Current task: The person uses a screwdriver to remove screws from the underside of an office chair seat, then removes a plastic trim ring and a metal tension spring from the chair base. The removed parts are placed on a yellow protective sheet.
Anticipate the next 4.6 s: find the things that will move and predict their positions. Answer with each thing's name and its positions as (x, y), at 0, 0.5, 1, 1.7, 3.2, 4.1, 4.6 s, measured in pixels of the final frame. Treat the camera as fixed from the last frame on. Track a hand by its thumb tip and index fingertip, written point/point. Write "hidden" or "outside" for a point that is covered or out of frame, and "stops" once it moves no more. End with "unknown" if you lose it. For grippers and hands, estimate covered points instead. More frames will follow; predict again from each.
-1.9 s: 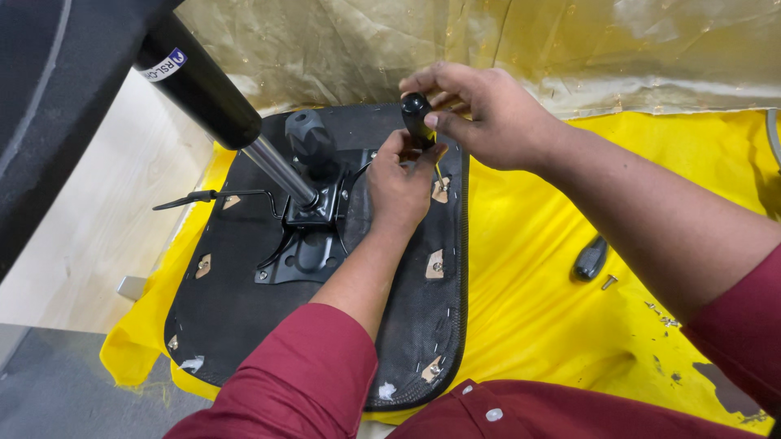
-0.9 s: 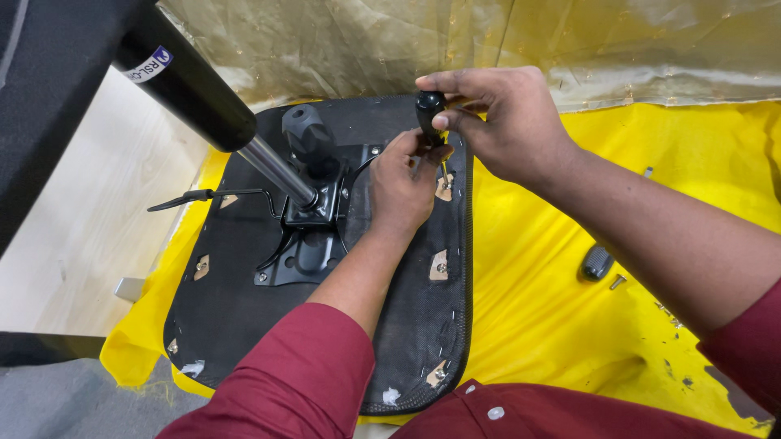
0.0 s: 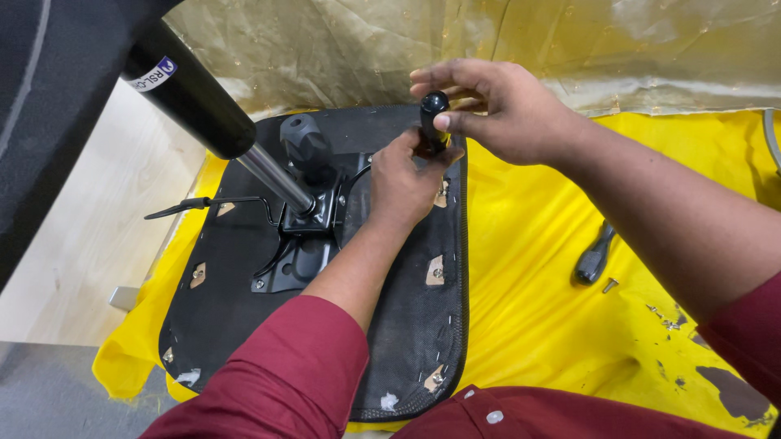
left hand: (459, 150)/(440, 141) (455, 152)/(444, 143) (455, 155)/(452, 143) (451, 154)/(432, 143) (449, 149)/(430, 135) (446, 194)/(437, 184) (444, 189)/(436, 190)
right hand: (439, 120)/(419, 90) (436, 120)/(422, 90) (440, 123)/(438, 86) (429, 128)/(414, 95) (426, 119)/(422, 84) (430, 115)/(415, 84) (432, 92)/(412, 115)

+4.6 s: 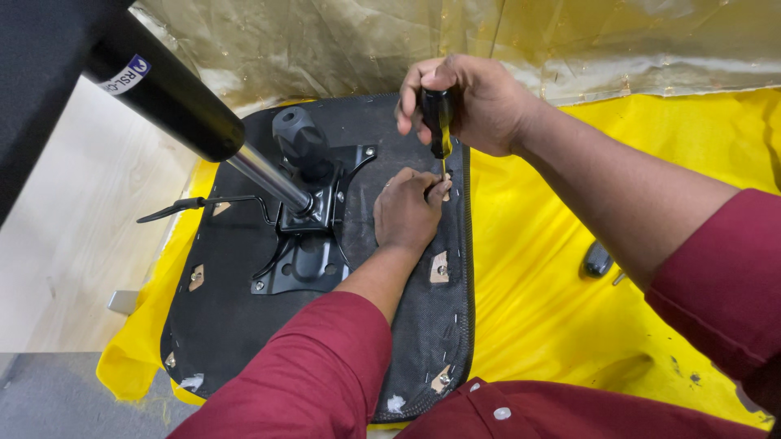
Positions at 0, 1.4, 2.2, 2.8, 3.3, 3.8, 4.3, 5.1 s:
black-handled screwdriver: (439, 130) (436, 123) (441, 126) (460, 151) (464, 180) (466, 200) (446, 206) (434, 212)
left hand: (448, 182)/(440, 183) (444, 188)/(436, 188) (446, 186)/(439, 182) (439, 203)/(438, 192) (424, 253)/(423, 226) (432, 265)/(437, 255) (427, 266)/(437, 251) (448, 244)/(449, 240)
right hand: (434, 82)/(414, 107) (401, 90)/(414, 129) (402, 99)/(419, 135) (454, 77)/(449, 124) (479, 98)/(463, 135) (474, 115)/(462, 152) (441, 143)/(426, 175) (426, 157)/(405, 171)

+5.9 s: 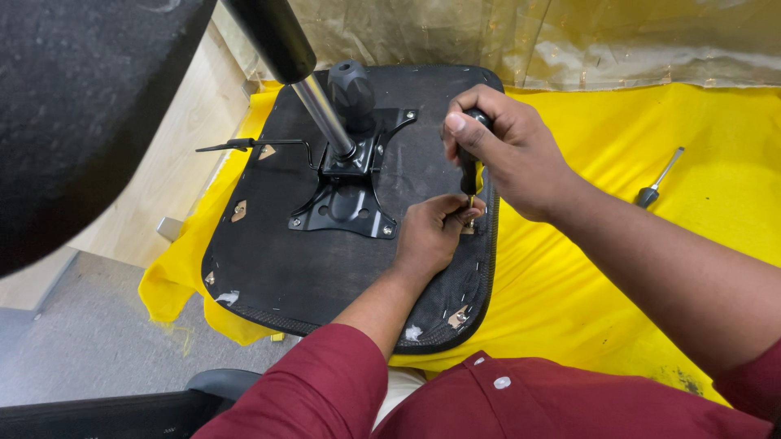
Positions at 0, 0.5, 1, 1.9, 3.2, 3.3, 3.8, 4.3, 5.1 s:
black-handled screwdriver: (470, 168) (479, 171) (489, 164) (464, 184) (490, 175) (502, 169) (507, 203) (500, 228) (488, 235)
left hand: (477, 208)/(480, 203) (485, 214)/(480, 207) (459, 237)/(464, 206) (478, 228)/(466, 220) (470, 246)/(469, 210) (467, 257)/(469, 215) (454, 304)/(470, 238) (457, 310)/(474, 251) (455, 308)/(458, 297)
right hand: (455, 120)/(451, 136) (477, 125)/(462, 161) (495, 109)/(485, 149) (449, 154)/(454, 196) (502, 107)/(482, 149) (525, 94)/(500, 136) (535, 117)/(509, 165) (521, 142)/(497, 192) (504, 158)/(478, 203)

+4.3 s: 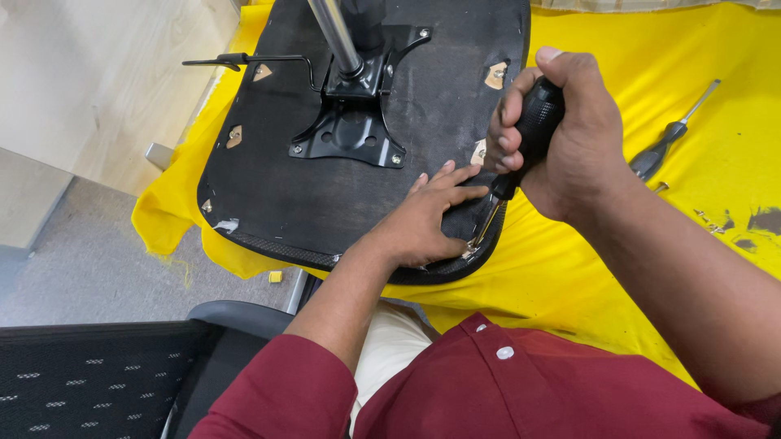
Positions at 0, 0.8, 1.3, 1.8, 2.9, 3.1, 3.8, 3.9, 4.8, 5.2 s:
black-handled screwdriver: (520, 156) (508, 163) (506, 163) (488, 198) (479, 197) (485, 194) (475, 197) (476, 196) (484, 188) (477, 189)
left hand: (464, 253)/(484, 193) (462, 250)/(465, 240) (469, 253)/(470, 242) (460, 239)/(473, 216) (488, 244)/(485, 240) (486, 242)/(486, 236) (476, 247)/(469, 232) (469, 248)/(469, 228) (445, 241)/(464, 225) (446, 243)/(463, 228)
right hand: (553, 54)/(520, 115) (532, 72)/(499, 127) (528, 71)/(499, 126) (492, 139)/(482, 199) (501, 181)/(461, 156) (515, 180)/(473, 139) (479, 199)/(468, 149) (474, 204)/(473, 145) (493, 196)/(506, 148) (485, 178)/(498, 156)

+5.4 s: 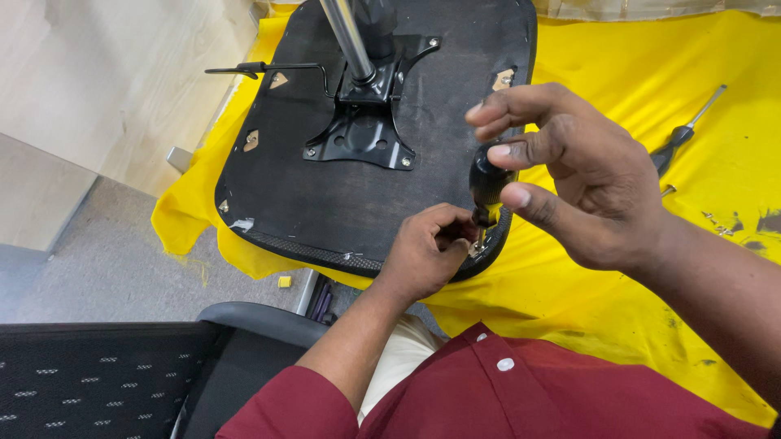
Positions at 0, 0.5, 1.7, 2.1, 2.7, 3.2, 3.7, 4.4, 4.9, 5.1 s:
black-handled screwdriver: (488, 193) (486, 198) (458, 93) (462, 96) (469, 99) (468, 96) (459, 102) (458, 95) (452, 94) (455, 99)
left hand: (465, 244)/(477, 226) (461, 245)/(476, 227) (416, 171)/(414, 162) (420, 172)/(416, 161) (423, 173)/(415, 163) (421, 167)/(416, 161) stops
right hand: (510, 202)/(511, 172) (495, 220)/(505, 187) (470, 85)/(492, 37) (473, 92)/(495, 41) (480, 97)/(509, 46) (479, 101)/(500, 51) (477, 109)/(485, 66) (457, 91)/(493, 61) (479, 84)/(467, 53) (483, 82)/(487, 65)

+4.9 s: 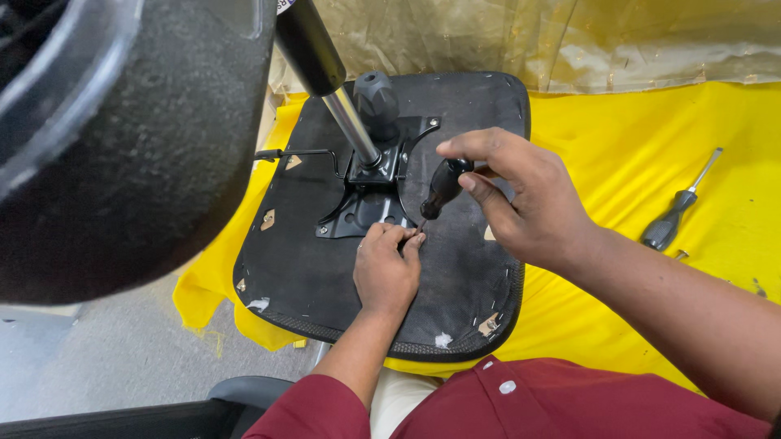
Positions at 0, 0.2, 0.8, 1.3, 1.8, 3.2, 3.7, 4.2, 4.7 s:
black-handled screwdriver: (439, 195) (443, 199) (447, 200) (451, 198) (445, 197) (230, 188) (223, 187) (216, 193) (209, 196)
left hand: (420, 236)/(414, 237) (422, 239)/(415, 236) (423, 239)/(417, 232) (424, 238)/(417, 233) (425, 236)/(418, 230) (277, 224)/(276, 219) (271, 221)/(267, 214) stops
right hand: (463, 185)/(450, 162) (467, 182)/(469, 170) (467, 197)/(466, 166) (468, 186)/(481, 167) (456, 204)/(459, 162) (242, 182)/(223, 152) (234, 181)/(212, 154) (224, 185)/(193, 160) (217, 185)/(179, 167)

